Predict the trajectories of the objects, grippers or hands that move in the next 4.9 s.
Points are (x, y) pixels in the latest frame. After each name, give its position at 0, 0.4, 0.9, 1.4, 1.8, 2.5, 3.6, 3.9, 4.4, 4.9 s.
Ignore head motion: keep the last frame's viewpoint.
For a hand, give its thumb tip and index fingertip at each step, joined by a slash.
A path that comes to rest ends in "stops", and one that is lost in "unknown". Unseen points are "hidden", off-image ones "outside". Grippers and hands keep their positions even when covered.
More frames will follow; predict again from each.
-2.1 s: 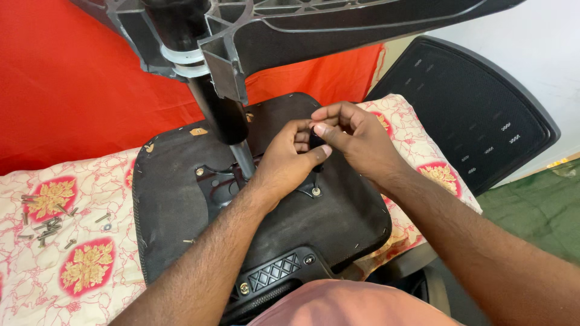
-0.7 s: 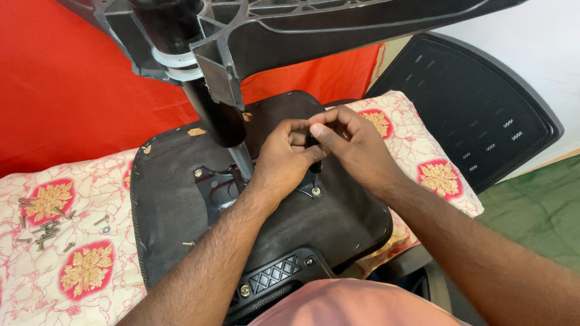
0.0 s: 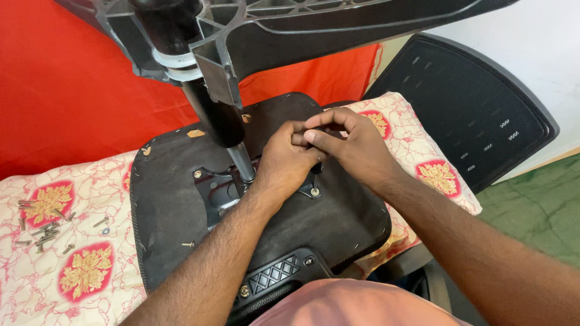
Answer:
right hand: (312, 135)/(309, 127) (323, 127)/(315, 118) (320, 127)/(311, 119) (318, 131)/(310, 124) (312, 136)/(310, 130) (317, 130)/(310, 121) (316, 134)/(307, 124) stops

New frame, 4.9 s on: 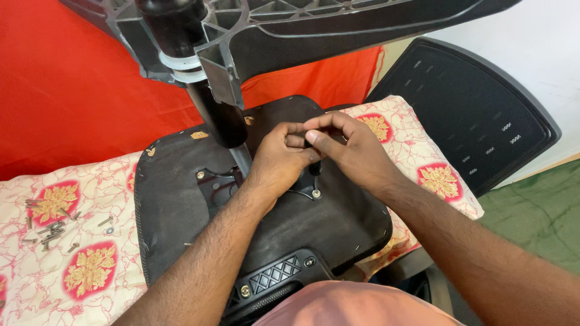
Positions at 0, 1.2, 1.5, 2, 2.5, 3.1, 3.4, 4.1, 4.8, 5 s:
right hand: (315, 138)/(310, 131) (313, 136)/(309, 131) (321, 128)/(313, 122) (318, 132)/(308, 126) (316, 131)/(309, 126) (317, 132)/(308, 128) (319, 133)/(313, 127) (315, 138)/(311, 131) (317, 131)/(311, 127) (324, 128)/(315, 119)

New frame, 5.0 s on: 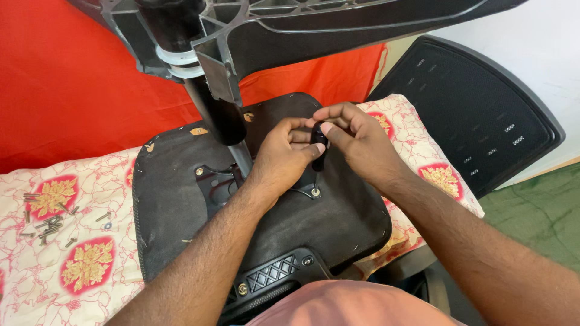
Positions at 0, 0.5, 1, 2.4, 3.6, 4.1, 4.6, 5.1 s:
right hand: (324, 127)/(315, 119) (323, 130)/(312, 121) (321, 134)/(310, 126) (316, 133)/(312, 127) (318, 135)/(312, 127) (316, 137)/(312, 129) (317, 138)/(313, 129) (318, 132)/(313, 126)

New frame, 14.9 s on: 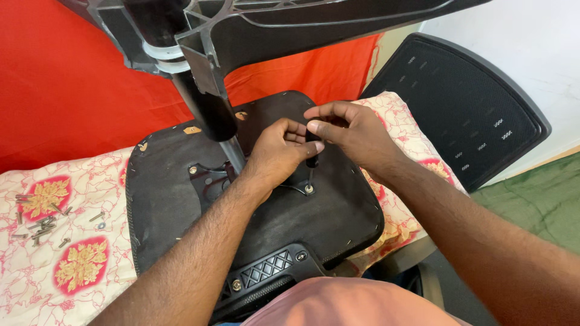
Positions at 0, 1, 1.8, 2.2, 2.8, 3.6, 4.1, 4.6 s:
right hand: (315, 127)/(308, 117) (312, 128)/(305, 122) (304, 136)/(299, 125) (311, 127)/(304, 121) (311, 119)/(301, 121) (313, 119)/(303, 124) stops

